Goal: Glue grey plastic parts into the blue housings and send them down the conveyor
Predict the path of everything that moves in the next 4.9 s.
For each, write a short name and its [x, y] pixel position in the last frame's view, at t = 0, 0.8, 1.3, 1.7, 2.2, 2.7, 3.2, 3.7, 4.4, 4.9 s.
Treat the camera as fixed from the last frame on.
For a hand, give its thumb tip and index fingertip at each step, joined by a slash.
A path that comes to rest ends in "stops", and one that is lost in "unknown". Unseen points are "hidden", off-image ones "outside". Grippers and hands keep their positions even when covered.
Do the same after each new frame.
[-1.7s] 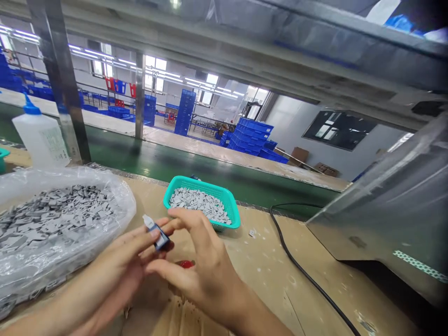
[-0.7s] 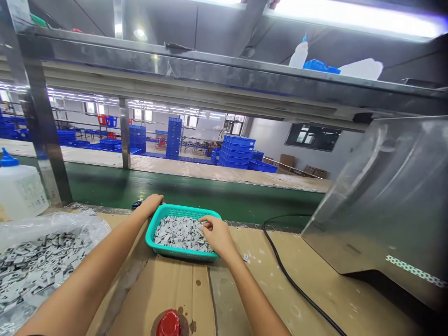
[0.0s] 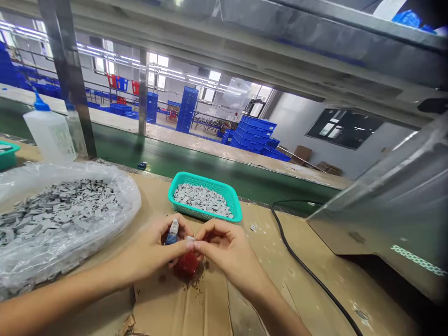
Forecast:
blue housing with white tip: [172, 232] [150, 216] [163, 219] [171, 227] [180, 243] [163, 174] [163, 165] [153, 165] [161, 167] [147, 155]
small grey plastic part: [192, 242] [194, 255] [194, 253] [200, 248] [187, 243] hidden hidden hidden hidden hidden
left hand: [197, 239]/[190, 240] [165, 225]/[172, 209] [177, 228]/[181, 214] [182, 240]/[179, 230] [191, 256]/[183, 244] [168, 174]/[173, 170] [166, 166]/[165, 163] [154, 169]/[151, 164] [161, 171]/[160, 168] [195, 176]/[201, 172]
right hand: [194, 241]/[198, 242] [205, 256]/[196, 260] [203, 256]/[194, 260] [210, 253]/[203, 252] [202, 259]/[193, 251] [215, 200]/[209, 193] [212, 202]/[205, 201] [218, 194]/[210, 190] [216, 198]/[211, 195] [218, 196]/[217, 194]

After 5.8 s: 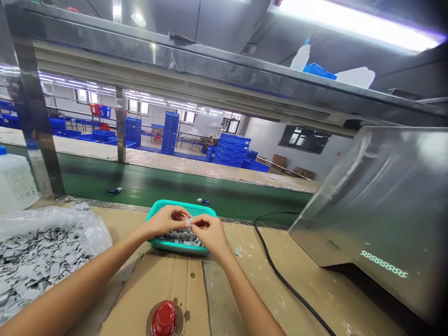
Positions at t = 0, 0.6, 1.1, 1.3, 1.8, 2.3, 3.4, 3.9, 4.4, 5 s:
blue housing with white tip: [203, 201] [201, 200] [161, 180] [152, 217] [109, 278] [112, 283] [101, 315] outside outside outside
small grey plastic part: [188, 222] [187, 224] [187, 225] [182, 256] [167, 302] [162, 308] [160, 310] [155, 329] outside outside
left hand: [190, 220]/[191, 216] [208, 199]/[207, 197] [172, 182]/[172, 178] [157, 213]/[162, 203] [133, 277]/[138, 262] [133, 277]/[140, 260] [133, 275]/[139, 284] [141, 305]/outside [148, 305]/outside [148, 332]/outside
right hand: [192, 224]/[189, 224] [194, 232]/[188, 231] [187, 220]/[186, 224] [188, 261]/[184, 264] [177, 302]/[168, 310] [175, 307]/[164, 317] [175, 302]/[164, 310] [167, 327]/[155, 332] outside outside/[153, 314]

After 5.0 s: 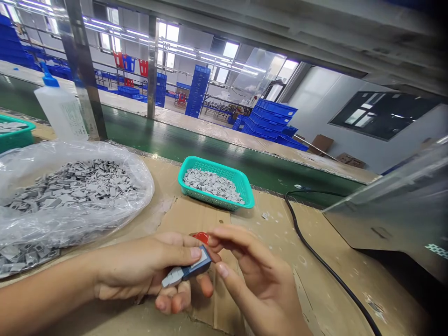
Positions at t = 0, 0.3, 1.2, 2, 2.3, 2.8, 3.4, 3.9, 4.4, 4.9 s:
blue housing with white tip: [189, 268] [188, 235] [181, 143] [181, 136] [180, 131] stops
blue housing with white tip: [300, 188] [300, 188] [300, 188] [300, 188] [300, 188] [300, 188] [280, 164] [262, 144] [177, 201] [172, 217]
small grey plastic part: [199, 258] [191, 222] hidden hidden hidden hidden hidden hidden hidden hidden
small grey plastic part: hidden hidden hidden hidden hidden [230, 179] hidden hidden [221, 199] [189, 232]
left hand: [207, 247]/[216, 269] [197, 219]/[206, 227] [184, 146]/[184, 144] [189, 141]/[190, 139] [239, 175]/[234, 178] [234, 180]/[229, 177] [261, 176]/[263, 172] [259, 152]/[261, 149] [194, 207]/[187, 203] [195, 231]/[187, 217]
right hand: [222, 260]/[216, 235] [235, 235]/[237, 214] [221, 189]/[218, 188] [226, 182]/[224, 183] [233, 179]/[234, 181] [226, 182]/[227, 186] [231, 189]/[226, 189] [225, 179]/[224, 182] [222, 195]/[223, 196] [207, 240]/[185, 237]

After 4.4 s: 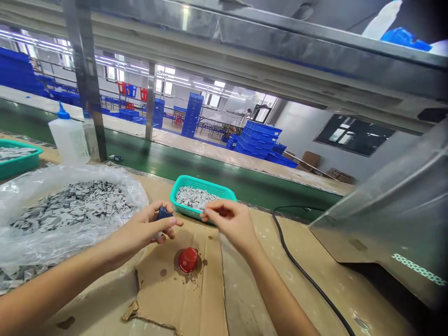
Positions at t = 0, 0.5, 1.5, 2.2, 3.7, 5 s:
blue housing with white tip: [165, 216] [140, 227] [148, 230] [157, 239] [162, 245] [159, 175]
small grey plastic part: [204, 214] [175, 242] [191, 249] [192, 244] [175, 263] hidden
left hand: [180, 221]/[175, 218] [180, 241]/[174, 230] [168, 241]/[169, 229] [170, 253]/[172, 245] [177, 257]/[186, 245] [164, 184]/[162, 182]
right hand: [205, 210]/[206, 212] [189, 248]/[171, 246] [200, 252]/[192, 253] [203, 249]/[196, 247] [181, 277]/[180, 257] [209, 205]/[202, 204]

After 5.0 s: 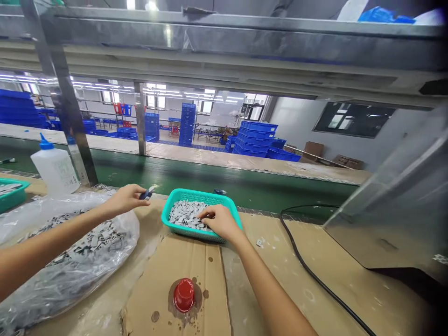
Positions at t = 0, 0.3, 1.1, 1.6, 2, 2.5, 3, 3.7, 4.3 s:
blue housing with white tip: [146, 194] [166, 184] [147, 185] stops
blue housing with white tip: [220, 191] [220, 191] [188, 195] [152, 256] [145, 273] [136, 270] [151, 260] [155, 257] [158, 277]
small grey plastic part: hidden hidden hidden hidden [171, 275] [181, 282] stops
left hand: [151, 204]/[150, 201] [171, 185]/[169, 182] [203, 190]/[201, 188] [178, 242]/[172, 247] [177, 272]/[170, 275] [147, 274]/[156, 261] [154, 270]/[163, 260] [154, 270]/[161, 255] [158, 293]/[152, 279]
right hand: [204, 221]/[196, 220] [209, 222]/[200, 212] [204, 207]/[202, 199] [182, 246]/[173, 252] [181, 277]/[167, 283] [193, 284]/[183, 286] stops

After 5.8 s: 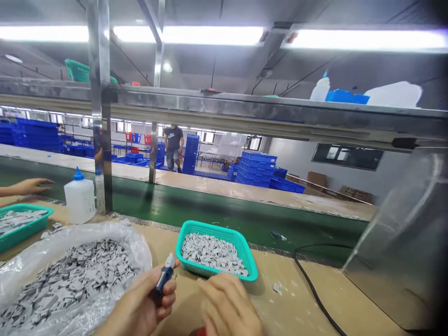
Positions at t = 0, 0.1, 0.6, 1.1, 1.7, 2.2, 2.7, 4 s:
blue housing with white tip: [165, 277] [159, 267] [163, 214] [156, 212] [148, 211] stops
blue housing with white tip: [279, 236] [279, 236] [279, 236] [279, 236] [258, 217] [176, 257] [140, 303] [162, 315]
small grey plastic part: hidden hidden hidden hidden hidden [201, 266] hidden [202, 327]
left hand: [165, 270]/[177, 267] [159, 258]/[172, 255] [170, 218]/[171, 217] [201, 209]/[200, 204] [254, 225]/[251, 224] [196, 265]/[190, 260] [182, 310]/[173, 298] [179, 325]/[175, 312]

